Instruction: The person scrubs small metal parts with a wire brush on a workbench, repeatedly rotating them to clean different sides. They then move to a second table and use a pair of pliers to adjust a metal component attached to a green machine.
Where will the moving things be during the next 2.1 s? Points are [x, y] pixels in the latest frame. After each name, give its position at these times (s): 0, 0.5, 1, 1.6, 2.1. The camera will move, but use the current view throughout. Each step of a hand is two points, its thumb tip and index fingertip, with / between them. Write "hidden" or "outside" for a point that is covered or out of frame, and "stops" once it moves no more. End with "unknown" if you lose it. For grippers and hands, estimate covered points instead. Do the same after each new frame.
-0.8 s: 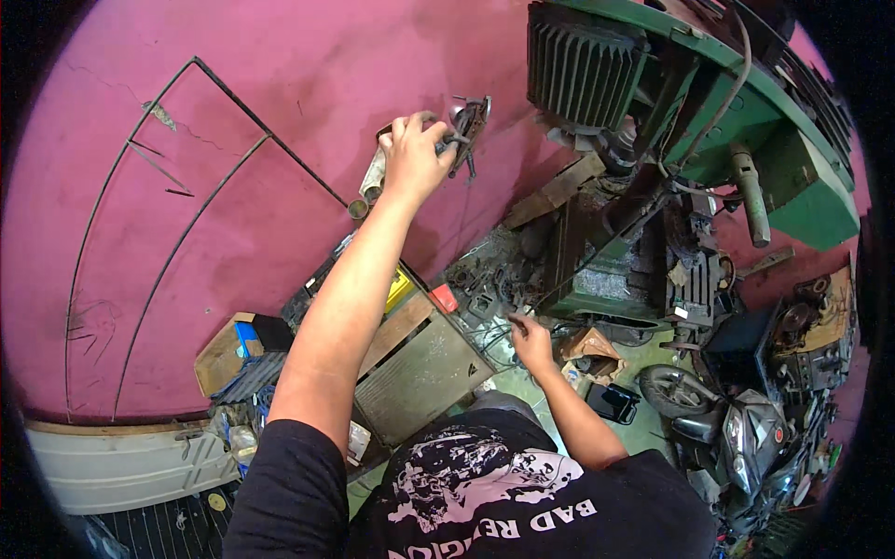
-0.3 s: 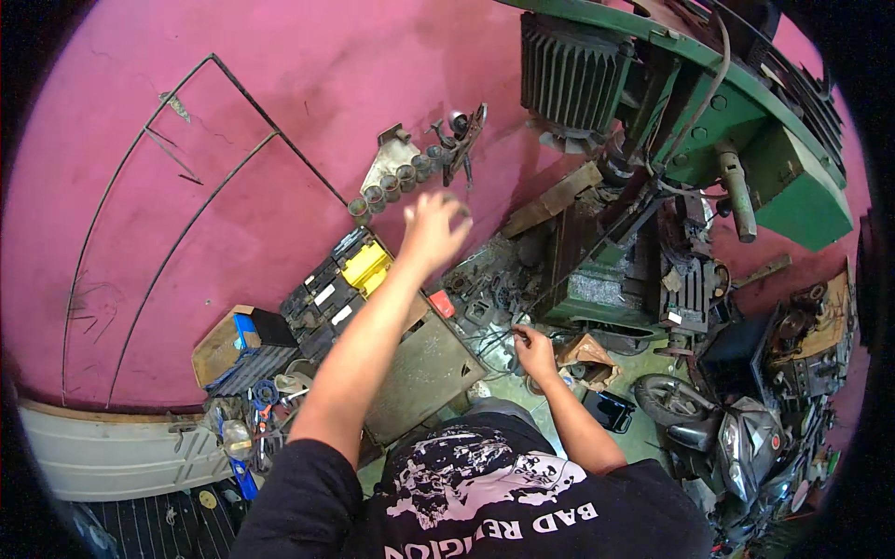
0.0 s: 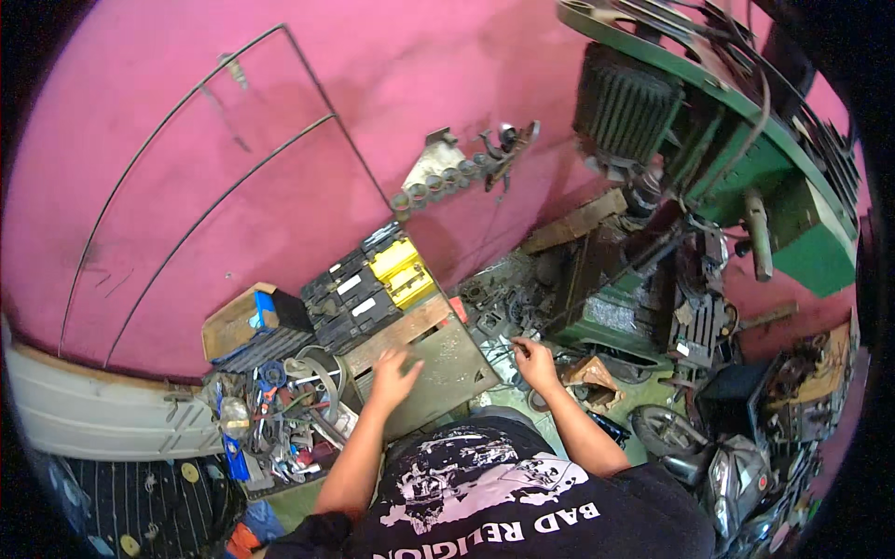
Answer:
blue plastic power tool: hidden [281, 369] [288, 364] [288, 375] [386, 336]
small thin metal part: [519, 345] [407, 379] hidden hidden hidden
left hand: [420, 365]/[412, 355] [326, 440]/[323, 438] [270, 420]/[263, 419] [294, 395]/[276, 376] [380, 330]/[368, 305]
right hand: [515, 349]/[515, 339] [404, 384]/[400, 375] [292, 375]/[295, 343] [300, 385]/[297, 365] [401, 376]/[400, 349]

